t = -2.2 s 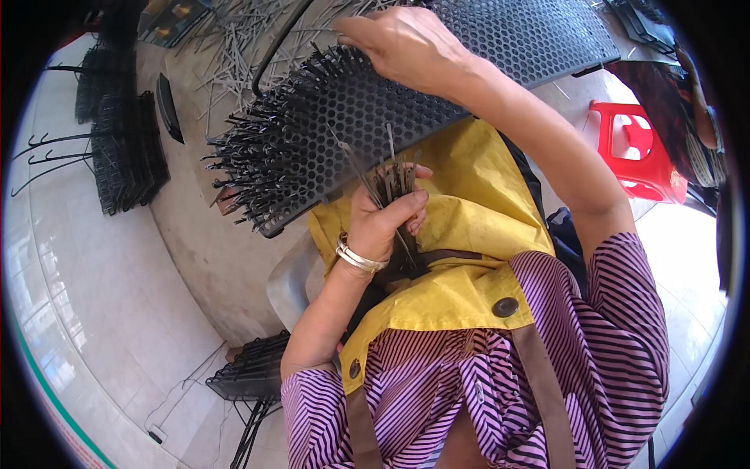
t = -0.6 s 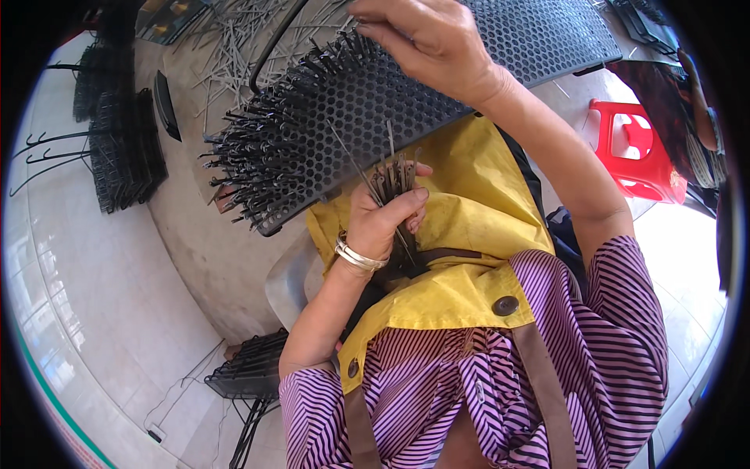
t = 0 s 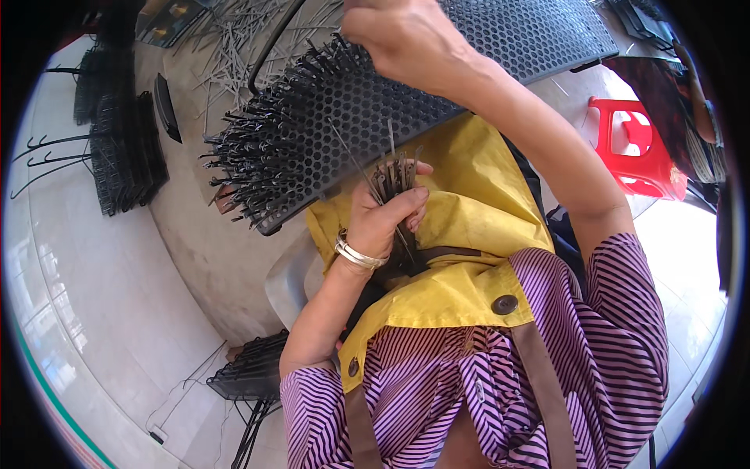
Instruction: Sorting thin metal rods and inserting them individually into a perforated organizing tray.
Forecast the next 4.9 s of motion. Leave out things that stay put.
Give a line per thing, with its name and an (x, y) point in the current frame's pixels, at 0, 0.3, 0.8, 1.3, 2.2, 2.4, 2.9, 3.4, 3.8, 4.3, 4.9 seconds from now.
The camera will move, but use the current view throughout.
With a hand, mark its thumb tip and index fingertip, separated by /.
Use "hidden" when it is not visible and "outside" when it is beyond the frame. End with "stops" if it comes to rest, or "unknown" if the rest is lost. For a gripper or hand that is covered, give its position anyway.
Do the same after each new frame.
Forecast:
bundle of thin metal rods: (395, 195) (399, 198) (395, 200) (389, 196) (387, 197) (375, 189) (337, 149) (361, 148) (345, 170) (381, 151) (336, 172)
thin metal rod: (354, 159) (358, 160) (411, 32) outside hidden hidden hidden hidden hidden hidden hidden
left hand: (421, 191)/(423, 171) (426, 196)/(428, 174) (423, 196)/(426, 175) (416, 194)/(418, 174) (414, 181)/(416, 173) (402, 165)/(402, 161) (321, 77)/(333, 76) (388, 126)/(367, 94) (318, 112)/(297, 95) (411, 148)/(388, 130) (361, 166)/(370, 172)
right hand: (375, 32)/(369, 28) (359, 82)/(355, 62) outside outside (417, 78)/(411, 67) (436, 134)/(429, 123) (364, 203)/(353, 185) (396, 214)/(408, 208) (394, 147)/(364, 188) (397, 144)/(366, 154) (395, 156)/(380, 162)

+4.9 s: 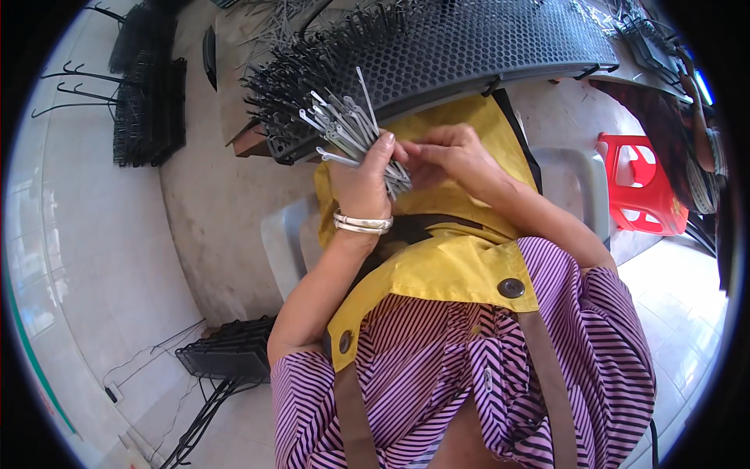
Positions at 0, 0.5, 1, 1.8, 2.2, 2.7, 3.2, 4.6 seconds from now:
bundle of thin metal rods: (361, 141) (390, 159) (386, 169) (387, 172) (383, 170) (381, 173) (386, 171) (380, 174)
thin metal rod: hidden hidden hidden (404, 153) (399, 149) (417, 90) (367, 40) hidden
left hand: (387, 136)/(394, 144) (415, 168)/(415, 175) (403, 165)/(407, 169) (411, 175)/(410, 173) (408, 172)/(406, 170) stops
right hand: (417, 138)/(402, 143) (411, 113)/(411, 111) (424, 20)/(425, 13) (353, 17)/(352, 10) (381, 89)/(384, 71) (423, 62)/(423, 57) (369, 16)/(373, 7) (353, 44)/(345, 39)

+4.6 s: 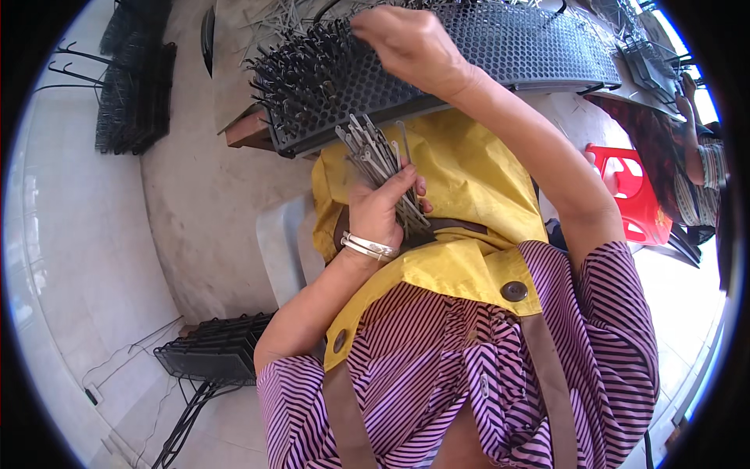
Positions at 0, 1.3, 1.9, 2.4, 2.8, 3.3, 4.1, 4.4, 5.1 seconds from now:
bundle of thin metal rods: (383, 168) (385, 168) (375, 165) (376, 166) (376, 167) (375, 174) (373, 179) stops
thin metal rod: hidden hidden (421, 89) (366, 45) hidden hidden hidden hidden hidden
thin metal rod: hidden hidden hidden (394, 140) (395, 140) (381, 38) hidden hidden hidden
thin metal rod: hidden hidden hidden hidden hidden hidden (391, 165) (411, 178) (373, 49)
left hand: (410, 168)/(408, 164) (412, 167)/(406, 154) (397, 159)/(400, 155) (400, 163)/(400, 155) (400, 162)/(399, 157) (402, 175)/(401, 169) (405, 179)/(397, 171) (400, 176)/(400, 173) (395, 175)/(393, 169)
right hand: (371, 32)/(364, 26) (377, 52)/(372, 41) (435, 65)/(435, 59) (382, 26)/(376, 22) (385, 103)/(388, 96) (397, 12)/(403, 6) (378, 123)/(383, 109) (408, 143)/(408, 141) (391, 30)/(396, 24)

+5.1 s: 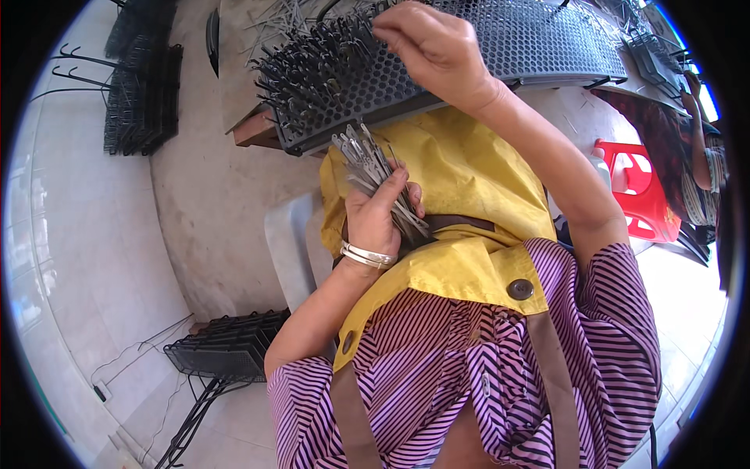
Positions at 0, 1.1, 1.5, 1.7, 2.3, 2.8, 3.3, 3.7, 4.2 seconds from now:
thin metal rod: hidden (410, 94) (354, 50) hidden hidden hidden hidden hidden hidden
thin metal rod: hidden hidden hidden hidden (407, 130) (377, 40) (345, 56) (361, 53) hidden
right hand: (392, 27)/(396, 21) (410, 72)/(409, 69) (370, 36)/(364, 30) (371, 75)/(341, 62) (401, 96)/(399, 96) (385, 16)/(389, 6) (363, 45)/(359, 40) (353, 31)/(357, 27) (353, 53)/(360, 49)

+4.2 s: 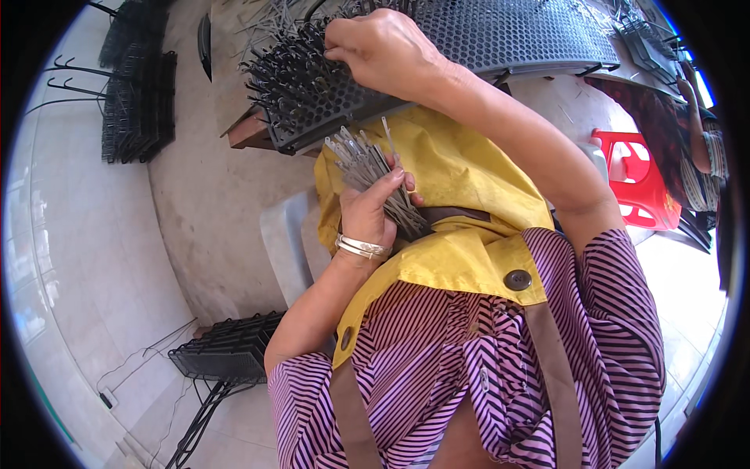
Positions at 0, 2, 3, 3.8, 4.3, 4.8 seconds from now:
right hand: (339, 52)/(346, 48) (341, 55)/(332, 49) (394, 24)/(404, 19) (331, 66)/(330, 58) (380, 137)/(380, 123) (389, 40)/(388, 35)

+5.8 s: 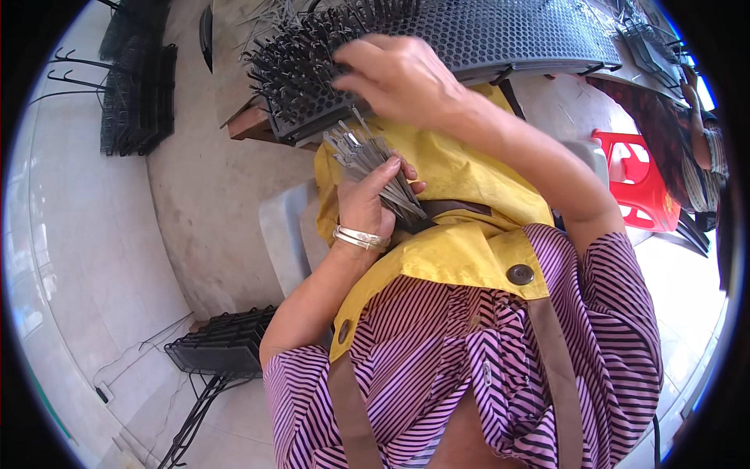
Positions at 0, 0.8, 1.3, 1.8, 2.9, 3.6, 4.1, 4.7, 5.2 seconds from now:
thin metal rod: (363, 125) (349, 53) hidden hidden hidden hidden hidden hidden hidden
thin metal rod: hidden hidden hidden hidden (364, 54) (335, 79) (345, 60) hidden hidden
right hand: (342, 85)/(342, 64) (359, 34)/(357, 26) (354, 61)/(352, 56) (365, 91)/(368, 72) (375, 25)/(382, 24) (326, 38)/(330, 34) (343, 16)/(346, 18) (337, 75)/(327, 71) (391, 136)/(393, 129)

